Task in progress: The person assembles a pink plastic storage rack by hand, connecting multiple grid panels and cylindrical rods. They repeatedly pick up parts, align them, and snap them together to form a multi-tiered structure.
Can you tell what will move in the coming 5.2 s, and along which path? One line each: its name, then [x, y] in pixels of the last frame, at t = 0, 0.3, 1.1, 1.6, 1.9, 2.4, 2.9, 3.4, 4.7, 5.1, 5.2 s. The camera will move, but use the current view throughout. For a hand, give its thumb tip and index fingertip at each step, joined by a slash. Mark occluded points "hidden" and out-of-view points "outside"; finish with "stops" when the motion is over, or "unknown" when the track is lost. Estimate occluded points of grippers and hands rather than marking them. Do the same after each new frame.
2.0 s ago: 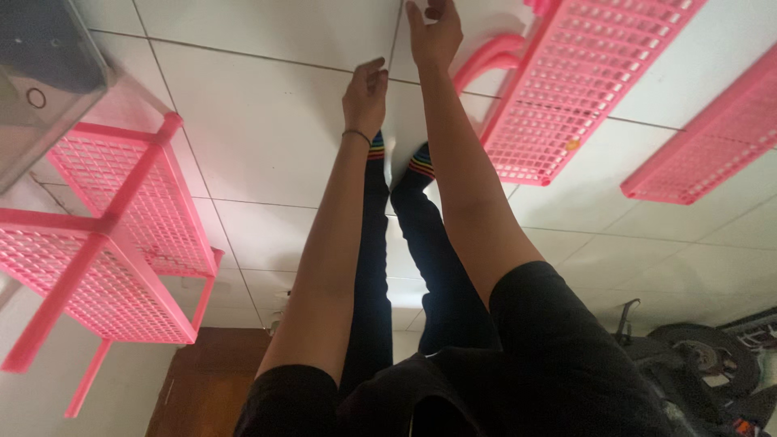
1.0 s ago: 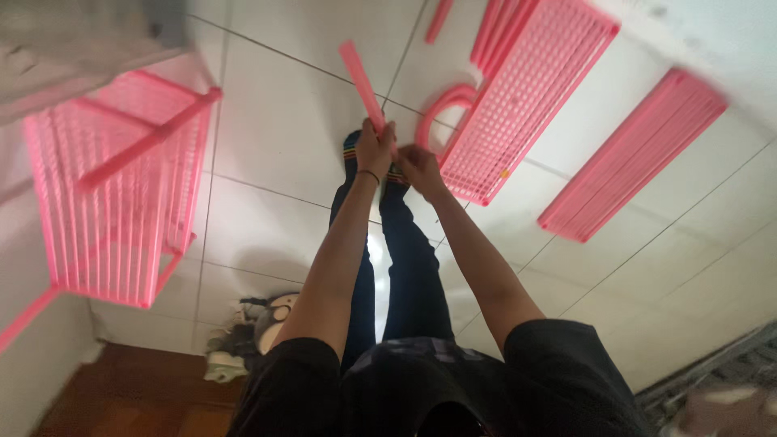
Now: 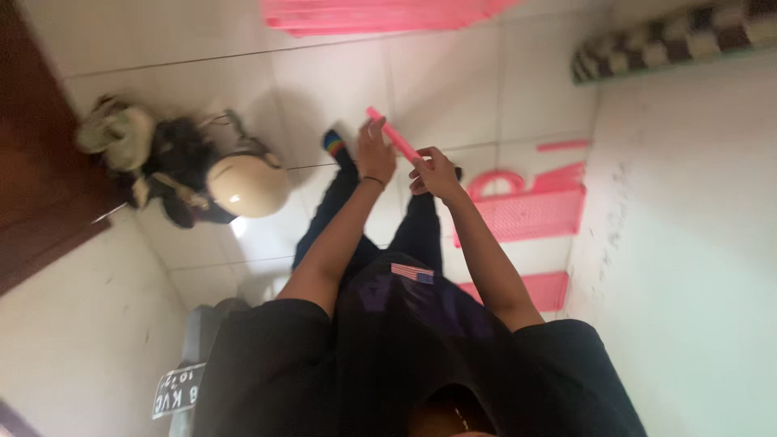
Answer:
pink plastic rod: [395, 137] [320, 102] [284, 29] [287, 31] [284, 32] [281, 25] [170, 116] stops
left hand: [391, 147]/[384, 123] [338, 126]/[334, 117] [298, 65]/[305, 67] [293, 59]/[298, 59] [264, 59]/[277, 64] [263, 58]/[278, 67] [272, 72]/[283, 80] [283, 112]/[291, 113] [475, 241]/[470, 235] [497, 266]/[490, 261] [509, 274]/[502, 270]
right hand: [416, 159]/[418, 156] [342, 133]/[349, 128] [298, 57]/[309, 56] [293, 48]/[309, 50] [276, 44]/[288, 51] [278, 38]/[292, 54] [275, 51]/[296, 54] [307, 151]/[306, 156] [473, 301]/[466, 294] [499, 310]/[491, 305] [512, 317]/[505, 312]

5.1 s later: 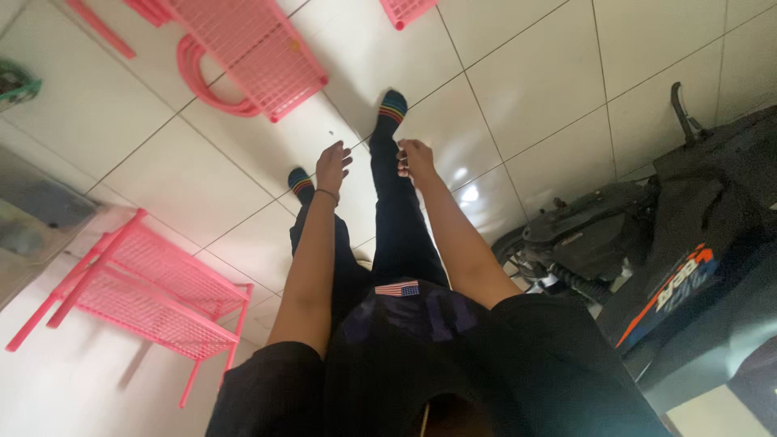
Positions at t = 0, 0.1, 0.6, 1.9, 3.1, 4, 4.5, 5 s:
pink grid shelf panel: [408, 11] [408, 11] [408, 11] [403, 86] [248, 210] [166, 255] [148, 242] [159, 210]
left hand: [339, 146]/[343, 140] [359, 119]/[363, 113] [377, 55]/[367, 43] [447, 204]/[431, 191] [246, 295]/[244, 285] [183, 307]/[183, 304] [150, 297]/[145, 293] [133, 260]/[129, 258]
right hand: [401, 140]/[397, 143] [423, 112]/[419, 116] [439, 51]/[438, 48] [464, 209]/[461, 199] [321, 298]/[312, 271] [96, 224]/[104, 202] [65, 205]/[76, 180] [40, 144]/[47, 122]

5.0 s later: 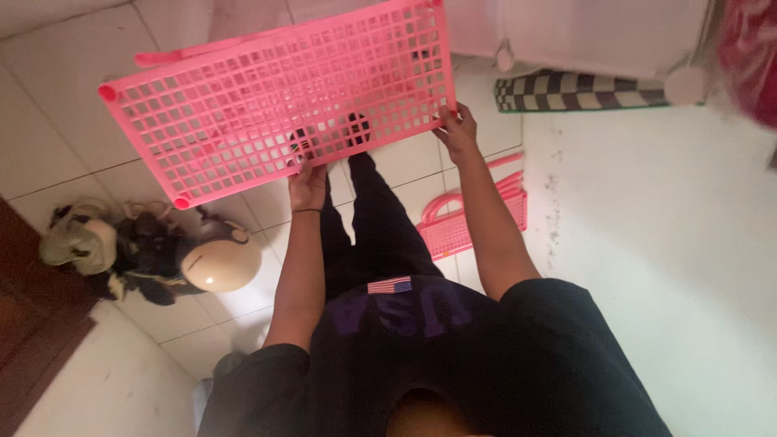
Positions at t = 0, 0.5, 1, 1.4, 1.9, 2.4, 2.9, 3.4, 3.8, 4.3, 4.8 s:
left hand: [307, 160]/[299, 145] [305, 150]/[298, 141] [308, 153]/[300, 142] [309, 153]/[300, 143] [304, 153]/[298, 142] [315, 158]/[302, 145] [424, 142]/[416, 123] [426, 146]/[421, 124] [423, 146]/[417, 125] stops
right hand: [443, 107]/[449, 102] [441, 99]/[445, 96] [441, 102]/[446, 99] [441, 101]/[444, 99] [450, 106]/[440, 108] [447, 110]/[444, 110] [441, 116]/[439, 113] stops

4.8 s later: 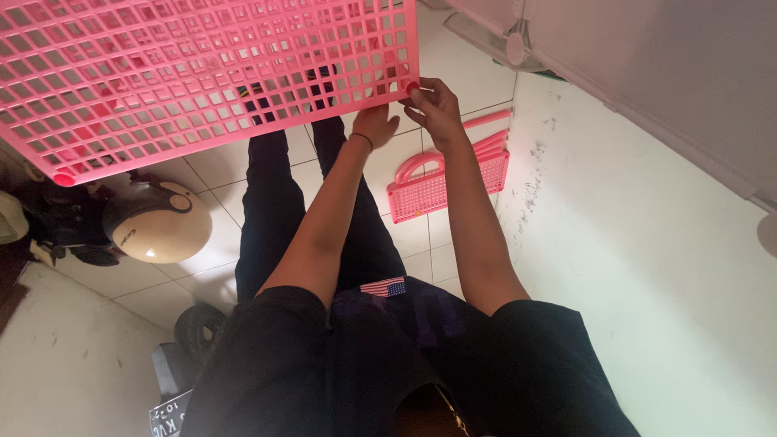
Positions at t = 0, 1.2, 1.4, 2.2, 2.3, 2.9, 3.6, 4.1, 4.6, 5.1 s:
pink plastic rod: [83, 136] hidden hidden [104, 111] [105, 109] [98, 118] [92, 127] [107, 119] [113, 116] [122, 115]
pink grid shelf panel: [209, 63] [179, 85] [153, 85] [13, 113] outside [91, 42] [45, 100] [54, 120] [34, 128] [59, 109]
left hand: [398, 120]/[387, 89] [195, 144]/[176, 138] [152, 159]/[152, 151] [137, 98]/[136, 86] [145, 101]/[143, 91] [141, 115]/[143, 105] [125, 120]/[132, 108] [137, 119]/[146, 99] [142, 121]/[156, 100] [153, 111]/[155, 94]
right hand: [414, 90]/[415, 83] [382, 78]/[389, 69] [198, 121]/[187, 110] [71, 156]/[29, 152] [49, 143]/[10, 139] [91, 84]/[71, 81] [83, 134]/[71, 139] [100, 156]/[88, 146] [89, 168]/[86, 154] [92, 146]/[88, 137]

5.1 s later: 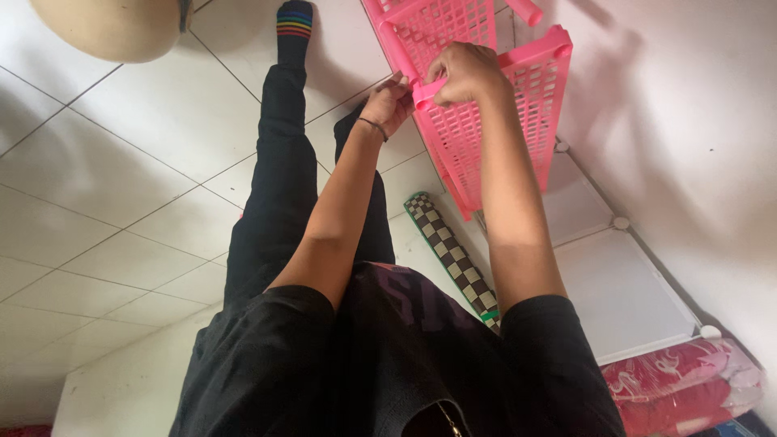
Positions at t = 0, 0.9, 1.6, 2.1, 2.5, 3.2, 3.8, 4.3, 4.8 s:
pink plastic rod: [398, 51] [401, 51] [401, 49] [402, 47] [411, 42] stops
pink grid shelf panel: [500, 121] [499, 117] [496, 113] [503, 111] [482, 117] [492, 113] [490, 117] stops
left hand: [407, 78]/[413, 71] [409, 78]/[416, 69] [425, 103]/[408, 68] [415, 103]/[404, 67] [472, 5]/[465, 18] [485, 14]/[490, 26] [491, 24]/[481, 22] [482, 56]/[484, 29] [480, 53]/[482, 29]
right hand: [445, 106]/[434, 84] [446, 101]/[431, 79] [426, 103]/[421, 81] [432, 90]/[438, 69] [538, 14]/[537, 3] [533, 36]/[538, 16] [523, 32]/[528, 14] [520, 28]/[518, 17] [516, 27]/[517, 14]

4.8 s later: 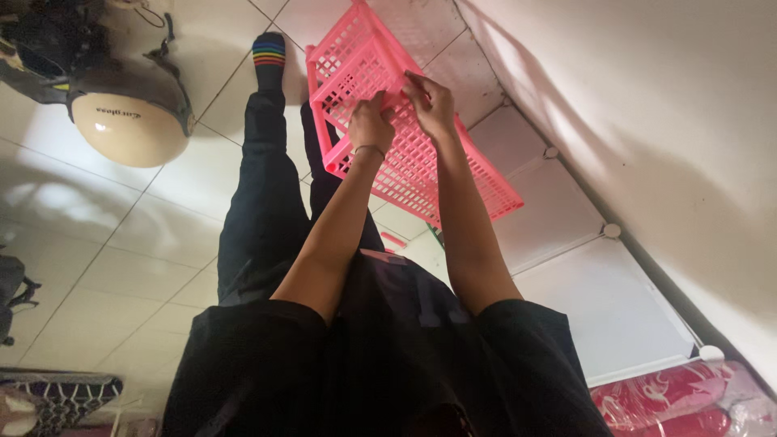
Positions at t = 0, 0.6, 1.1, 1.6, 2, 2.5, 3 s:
left hand: [386, 113]/[383, 93] [392, 116]/[381, 101] [356, 153]/[323, 135] [354, 167]/[345, 165] [353, 164]/[347, 167] [341, 155]/[332, 152] [359, 188]/[359, 179]
right hand: [405, 88]/[407, 75] [424, 47]/[415, 54] [428, 44]/[430, 43] [307, 133]/[318, 135] [310, 132]/[318, 129] [317, 153]/[325, 143] [421, 229]/[419, 223]

